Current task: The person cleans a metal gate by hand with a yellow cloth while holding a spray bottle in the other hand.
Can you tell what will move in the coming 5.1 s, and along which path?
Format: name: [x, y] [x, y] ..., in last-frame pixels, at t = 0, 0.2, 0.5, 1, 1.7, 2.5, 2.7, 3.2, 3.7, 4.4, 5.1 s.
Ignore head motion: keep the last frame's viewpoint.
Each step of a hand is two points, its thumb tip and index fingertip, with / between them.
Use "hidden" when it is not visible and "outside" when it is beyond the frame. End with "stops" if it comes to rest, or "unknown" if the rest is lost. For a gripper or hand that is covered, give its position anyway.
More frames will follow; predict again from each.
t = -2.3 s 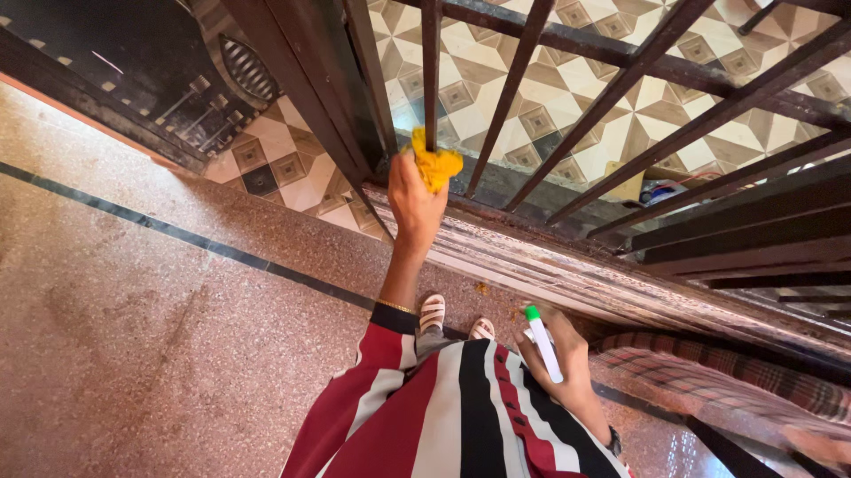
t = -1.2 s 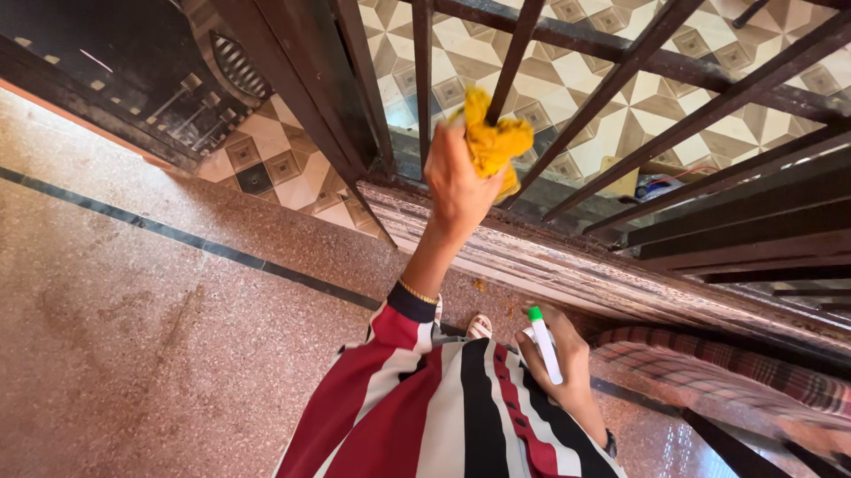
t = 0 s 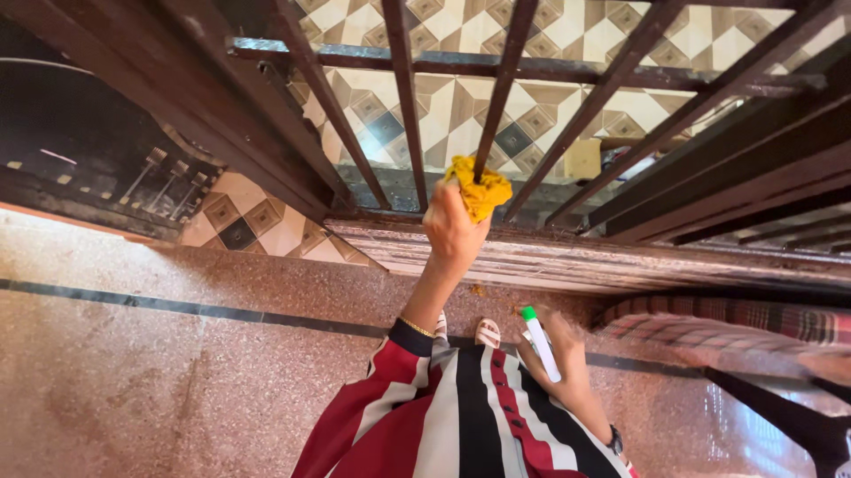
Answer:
yellow cloth: [479, 189] [470, 206] [491, 192] [466, 152] [469, 221] [539, 200] [527, 221] [593, 238] [642, 203] [536, 288] [517, 303]
spray bottle with green nozzle: [540, 345] [539, 345] [544, 353] [537, 367] [546, 375] [538, 376] [540, 374] [547, 380] [547, 378] [580, 407] [577, 416]
left hand: [491, 196]/[461, 183] [480, 219]/[457, 199] [512, 198]/[474, 174] [498, 156]/[439, 138] [495, 222]/[460, 202] [553, 205]/[526, 188] [534, 226]/[518, 204] [609, 256]/[587, 221] [653, 208]/[643, 192] [527, 300]/[540, 267] [513, 319]/[522, 284]
right hand: [520, 342]/[529, 310] [519, 339]/[527, 306] [522, 342]/[534, 315] [519, 356]/[536, 328] [526, 361]/[548, 340] [520, 361]/[538, 346] [522, 361]/[541, 343] [529, 365]/[552, 346] [529, 363]/[555, 345] [575, 384]/[584, 377] [571, 402]/[582, 390]

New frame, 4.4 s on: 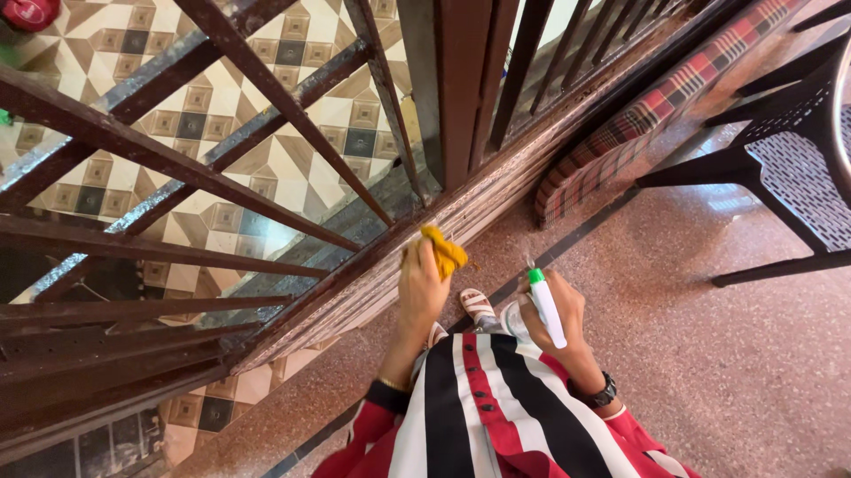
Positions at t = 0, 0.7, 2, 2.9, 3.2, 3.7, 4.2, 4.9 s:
yellow cloth: [443, 251] [441, 274] hidden [372, 118] [297, 24] [404, 178] [316, 79] [422, 186]
spray bottle with green nozzle: [540, 309] [549, 314] [549, 281] [558, 294] [561, 295] [564, 290] [560, 291] [572, 296]
left hand: [448, 264]/[428, 235] [451, 287]/[428, 260] unknown
right hand: [523, 296]/[523, 286] [537, 309]/[534, 294] [526, 275]/[521, 257] [537, 286]/[536, 264] [538, 286]/[538, 265] [541, 281]/[541, 256] [537, 286]/[534, 262] [554, 281]/[552, 264]

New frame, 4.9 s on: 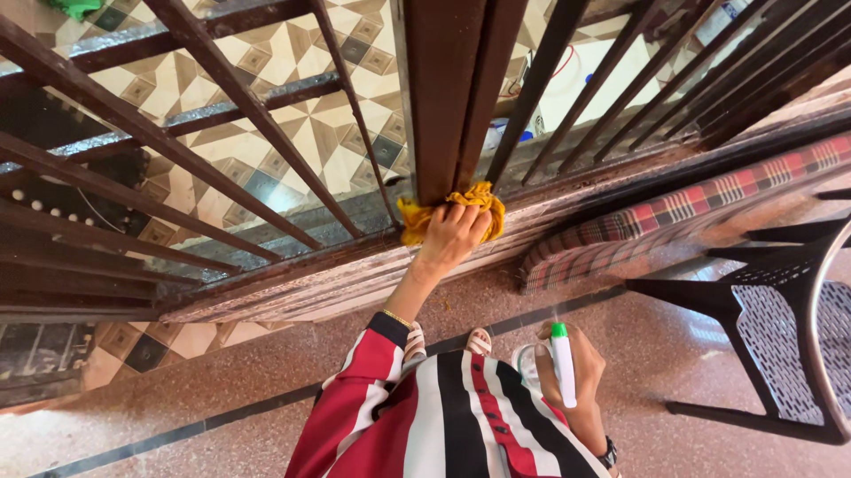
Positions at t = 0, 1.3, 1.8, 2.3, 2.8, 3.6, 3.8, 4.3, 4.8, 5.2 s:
yellow cloth: [453, 215] [558, 154] [736, 33] [603, 127] [598, 172] [567, 195] [573, 199] [529, 202] [514, 211] [703, 48]
spray bottle with green nozzle: [555, 366] [632, 387] [629, 375] [628, 380] [623, 382] [616, 418] [607, 413] [661, 389] [663, 355] [686, 367]
left hand: [481, 223]/[486, 212] [574, 172]/[584, 161] [721, 66]/[732, 24] [617, 138]/[628, 129] [595, 191]/[603, 179] [561, 205]/[575, 193] [571, 211]/[573, 192] [535, 217]/[521, 190] [525, 220]/[508, 198] [722, 87]/[720, 56]
right hand: [543, 347]/[547, 330] [626, 365]/[640, 346] [617, 351]/[630, 331] [617, 359]/[629, 336] [610, 366]/[618, 338] [602, 397]/[620, 375] [595, 396]/[614, 371] [652, 364]/[664, 349] [662, 334]/[666, 319] [685, 339]/[702, 327]

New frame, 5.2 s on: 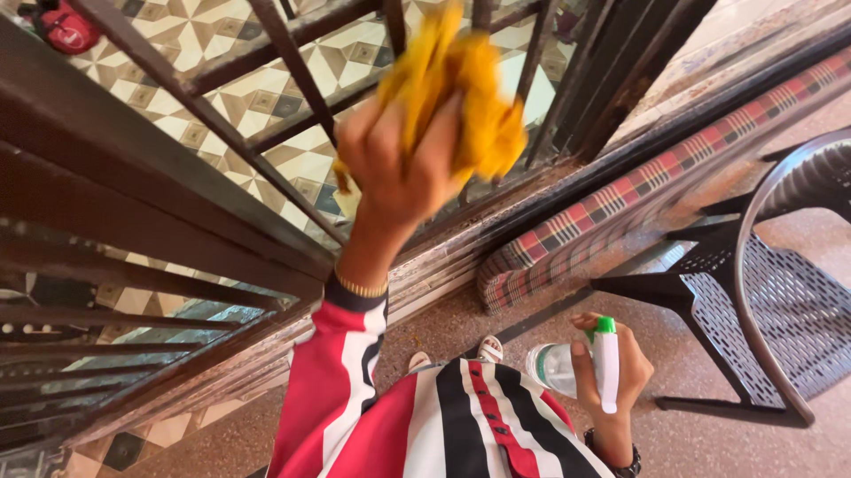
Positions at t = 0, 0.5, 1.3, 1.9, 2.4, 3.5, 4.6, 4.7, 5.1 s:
yellow cloth: [449, 96] [520, 102] [528, 21] [525, 165] outside [466, 79] [330, 160] [359, 113] [424, 195]
spray bottle with green nozzle: [584, 365] [581, 370] [590, 371] [593, 371] [606, 374] [545, 354] [529, 365] [525, 363] [532, 368]
left hand: [490, 120]/[453, 104] [555, 112]/[557, 102] outside [548, 165]/[554, 158] outside [493, 88]/[500, 78] [386, 166]/[337, 161] [406, 134]/[369, 122] [456, 195]/[460, 184]
right hand: [577, 339]/[591, 322] [569, 346]/[580, 324] [578, 349]/[592, 328] [577, 351]/[593, 329] [594, 350]/[609, 330] [524, 339]/[533, 310] [514, 347]/[518, 325] [509, 349]/[513, 323] [519, 345]/[526, 321]

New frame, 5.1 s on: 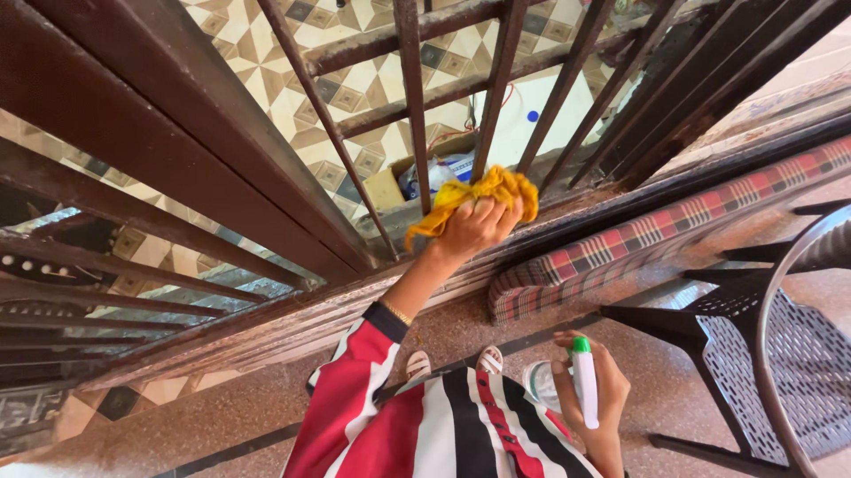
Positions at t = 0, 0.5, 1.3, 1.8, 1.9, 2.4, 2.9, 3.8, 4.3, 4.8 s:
yellow cloth: [481, 197] [595, 97] [524, 206] [695, 77] [674, 45] [589, 164] [510, 135] [424, 277] [268, 280] [309, 64]
spray bottle with green nozzle: [570, 382] [586, 393] [594, 401] [601, 401] [604, 404] [602, 409] [571, 386] [563, 395] [492, 384] [476, 381]
left hand: [513, 201]/[520, 191] [612, 122]/[596, 91] [543, 213]/[550, 203] [708, 47]/[733, 24] [682, 66]/[694, 58] [593, 189]/[601, 165] [526, 144]/[530, 140] [440, 284]/[414, 265] [322, 264]/[273, 258] [366, 5]/outside
right hand: [559, 359]/[570, 335] [574, 372]/[586, 351] [582, 377]/[596, 357] [585, 383]/[602, 360] [586, 385]/[604, 364] [586, 390]/[606, 368] [545, 372]/[560, 343] [557, 383]/[562, 363] [479, 375]/[481, 359] [461, 367]/[464, 337]

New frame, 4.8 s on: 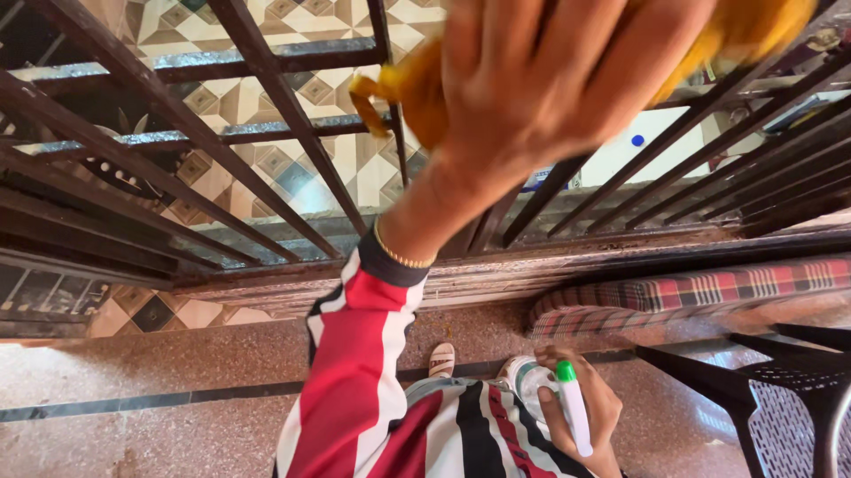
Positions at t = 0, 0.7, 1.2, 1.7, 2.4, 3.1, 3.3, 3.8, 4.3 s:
yellow cloth: [572, 60] [474, 247] [408, 63] [443, 164] [375, 224] [315, 219] [394, 152] [408, 139] [411, 220]
spray bottle with green nozzle: [557, 401] [549, 395] [558, 399] [562, 400] [548, 385] [535, 395] [541, 404] [524, 421] [520, 422]
left hand: [661, 16]/outside [490, 271]/[497, 244] [510, 137]/[440, 90] [492, 190]/[464, 167] [404, 236]/[357, 209] [381, 232]/[314, 217] [426, 178]/[378, 158] [450, 144]/[428, 126] [434, 225]/[400, 204]
right hand: [543, 383]/[554, 355] [538, 378]/[550, 354] [540, 381]/[555, 355] [541, 384]/[556, 355] [531, 368]/[539, 339] [523, 381]/[529, 365] [525, 388]/[533, 364] [500, 398]/[520, 377] [495, 400]/[513, 377]

